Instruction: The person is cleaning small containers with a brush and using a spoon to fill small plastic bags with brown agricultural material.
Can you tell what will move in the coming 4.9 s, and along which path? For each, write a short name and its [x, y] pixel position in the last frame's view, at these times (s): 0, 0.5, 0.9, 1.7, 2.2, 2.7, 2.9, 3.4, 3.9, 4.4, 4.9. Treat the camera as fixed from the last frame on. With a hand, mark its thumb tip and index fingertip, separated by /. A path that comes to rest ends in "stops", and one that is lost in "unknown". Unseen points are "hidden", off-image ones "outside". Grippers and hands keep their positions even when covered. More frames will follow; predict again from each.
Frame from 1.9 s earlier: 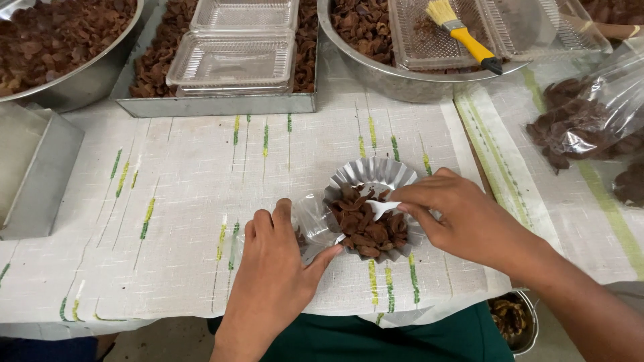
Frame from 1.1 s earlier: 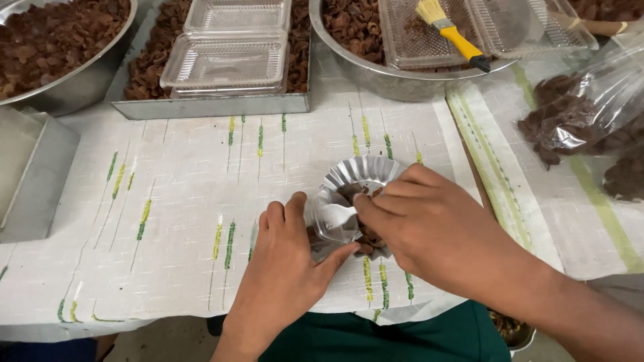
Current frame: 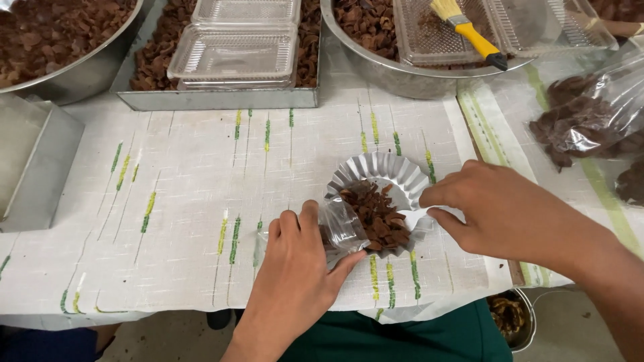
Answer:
white plastic spoon: [415, 215] [404, 216] [411, 203] [340, 197] [400, 179] [377, 187] [383, 195] [387, 193] [410, 175] [346, 202] [334, 209]
small clear zip bag: [328, 230] [328, 229] [326, 226] [311, 236] [314, 225] [323, 208] [324, 207] [321, 204] [307, 209] [325, 216] [310, 218]
left hand: [364, 256]/[316, 207] [361, 254]/[311, 204] [360, 251]/[312, 199] [342, 259]/[281, 201] [348, 243]/[296, 198] [356, 224]/[307, 185] [356, 222]/[309, 184] [356, 215]/[300, 179] [344, 226]/[290, 189] [361, 237]/[306, 190] [347, 238]/[282, 184]
right hand: [431, 216]/[419, 211] [414, 219]/[399, 213] [428, 205]/[413, 195] [408, 215]/[372, 184] [427, 186]/[426, 185] [422, 194]/[389, 182] [421, 196]/[384, 188] [417, 194]/[382, 186] [430, 178]/[405, 168] [393, 220]/[356, 199] [399, 217]/[363, 209]

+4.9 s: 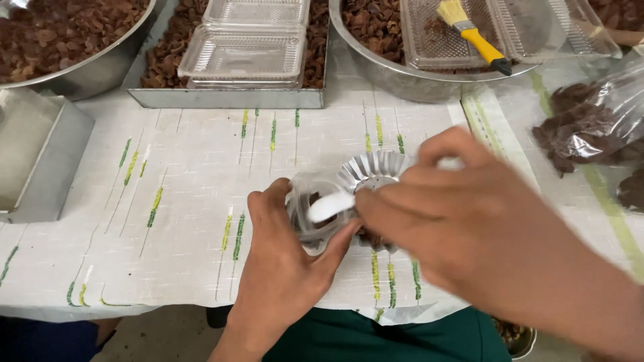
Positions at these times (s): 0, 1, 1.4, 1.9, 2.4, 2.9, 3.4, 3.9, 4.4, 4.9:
white plastic spoon: [340, 204] [414, 209] [409, 211] [406, 216] [406, 207] [369, 210] [411, 173] [424, 215] [407, 231] [403, 225]
small clear zip bag: [315, 214] [337, 224] [336, 218] [339, 209] [307, 213] [342, 226] [306, 228] [339, 224] [338, 223] [334, 216]
left hand: [351, 234]/[289, 180] [369, 248]/[325, 203] [367, 240]/[323, 194] [373, 223]/[328, 185] [345, 230]/[286, 188] [375, 246]/[327, 203] [345, 248]/[293, 206] [368, 241]/[335, 212] [368, 239]/[334, 212] [363, 232]/[322, 197]
right hand: [403, 213]/[368, 204] [439, 222]/[421, 205] [445, 215]/[407, 206] [427, 220]/[401, 210] [430, 211]/[408, 199] [414, 232]/[383, 194] [452, 187]/[426, 167] [457, 222]/[470, 236] [433, 241]/[416, 232] [420, 233]/[405, 216]

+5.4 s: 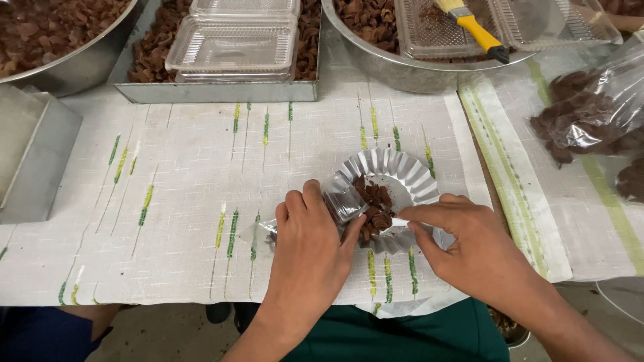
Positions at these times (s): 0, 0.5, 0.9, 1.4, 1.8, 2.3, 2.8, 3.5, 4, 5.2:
white plastic spoon: [399, 221] [405, 219] [416, 207] [333, 212] [438, 146] [410, 187] [441, 191] [434, 201] [456, 180] [460, 185]
small clear zip bag: [331, 208] [326, 200] [308, 210] [318, 224] [287, 202] [354, 173] [388, 181] [389, 190] [380, 182] [392, 180]
left hand: [361, 216]/[321, 190] [358, 214]/[310, 184] [345, 225]/[294, 189] [352, 249]/[302, 197] [322, 216]/[273, 185] [363, 209]/[327, 169] [331, 216]/[329, 227] [337, 212]/[330, 227] [336, 208]/[326, 225] [336, 203]/[339, 219]
right hand: [414, 229]/[398, 216] [418, 225]/[401, 213] [432, 212]/[415, 199] [366, 250]/[348, 203] [444, 184]/[452, 176] [373, 225]/[368, 186] [409, 216]/[411, 213] [405, 213]/[425, 223] [414, 199]/[411, 193] [412, 193]/[421, 209]

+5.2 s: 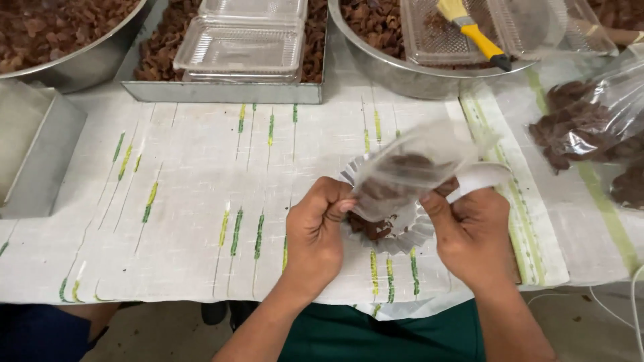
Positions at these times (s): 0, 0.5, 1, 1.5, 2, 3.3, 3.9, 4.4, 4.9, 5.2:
white plastic spoon: [471, 182] [457, 189] [468, 185] [472, 211] [435, 283] hidden hidden hidden [516, 335] [348, 177]
small clear zip bag: [404, 176] [401, 173] [394, 176] [401, 197] [381, 257] [278, 199] [267, 218] [278, 224] [286, 225] [296, 227]
left hand: [349, 197]/[352, 212] [345, 194]/[348, 212] [338, 196]/[340, 214] [347, 219]/[349, 218] [400, 276]/[306, 227] [301, 222]/[262, 187] [273, 240]/[254, 209] [286, 250]/[277, 212] [291, 252]/[292, 195] [315, 261]/[297, 183]
right hand: [423, 189]/[431, 205] [418, 195]/[437, 231] [414, 192]/[416, 201] [419, 212]/[422, 220] [396, 283]/[391, 257] unknown

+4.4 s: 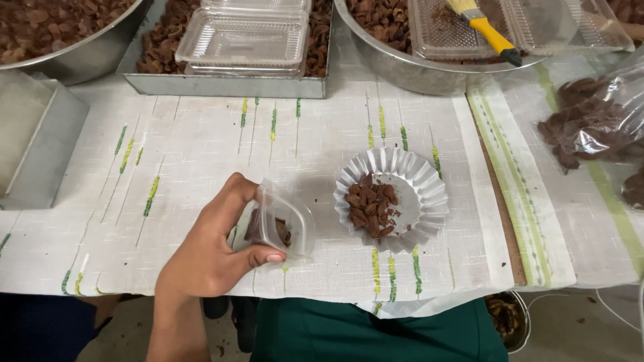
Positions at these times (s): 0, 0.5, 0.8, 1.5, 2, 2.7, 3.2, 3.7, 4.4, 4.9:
white plastic spoon: hidden [514, 338] [345, 177] [405, 162] [425, 179] [423, 196] [397, 191] [393, 203] [391, 206] [393, 197]
small clear zip bag: [274, 223] [282, 224] [292, 226] [311, 215] [313, 196] [324, 202] [323, 201] [320, 198] [331, 188] [302, 174]
left hand: [281, 249]/[273, 211] [286, 252]/[289, 194] [310, 261]/[294, 181] [339, 243]/[306, 177] [338, 224]/[298, 162] [341, 227]/[322, 177] [344, 226]/[322, 171] [344, 225]/[318, 166] [353, 211]/[328, 155] [324, 193]/[282, 153]

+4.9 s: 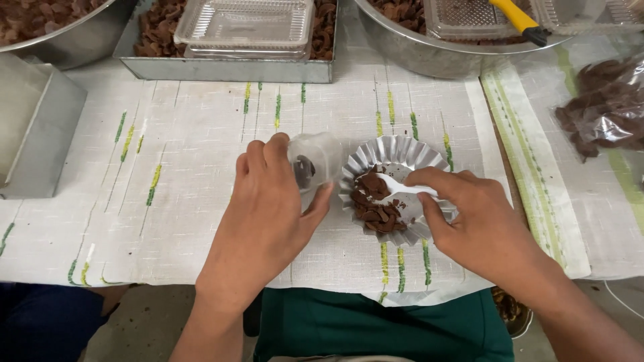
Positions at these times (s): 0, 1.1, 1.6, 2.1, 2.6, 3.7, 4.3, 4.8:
white plastic spoon: [402, 188] [382, 147] [393, 168] [426, 200] [399, 213] [396, 213] [418, 181] [354, 156]
small clear zip bag: [309, 165] [300, 176] [331, 192] [342, 207] [342, 205] [330, 182] [327, 191] [303, 188]
left hand: [332, 185]/[288, 142] [327, 205]/[281, 161] [349, 213]/[313, 189] [363, 233]/[340, 188] [362, 230]/[341, 184] [361, 206]/[322, 154] [349, 221]/[306, 174] [337, 216]/[283, 173]
right hand: [425, 202]/[403, 184] [448, 197]/[400, 148] [440, 197]/[406, 165] [485, 233]/[441, 201] [440, 251]/[406, 217] [422, 233]/[399, 207] [455, 202]/[427, 176] [450, 177]/[432, 153]

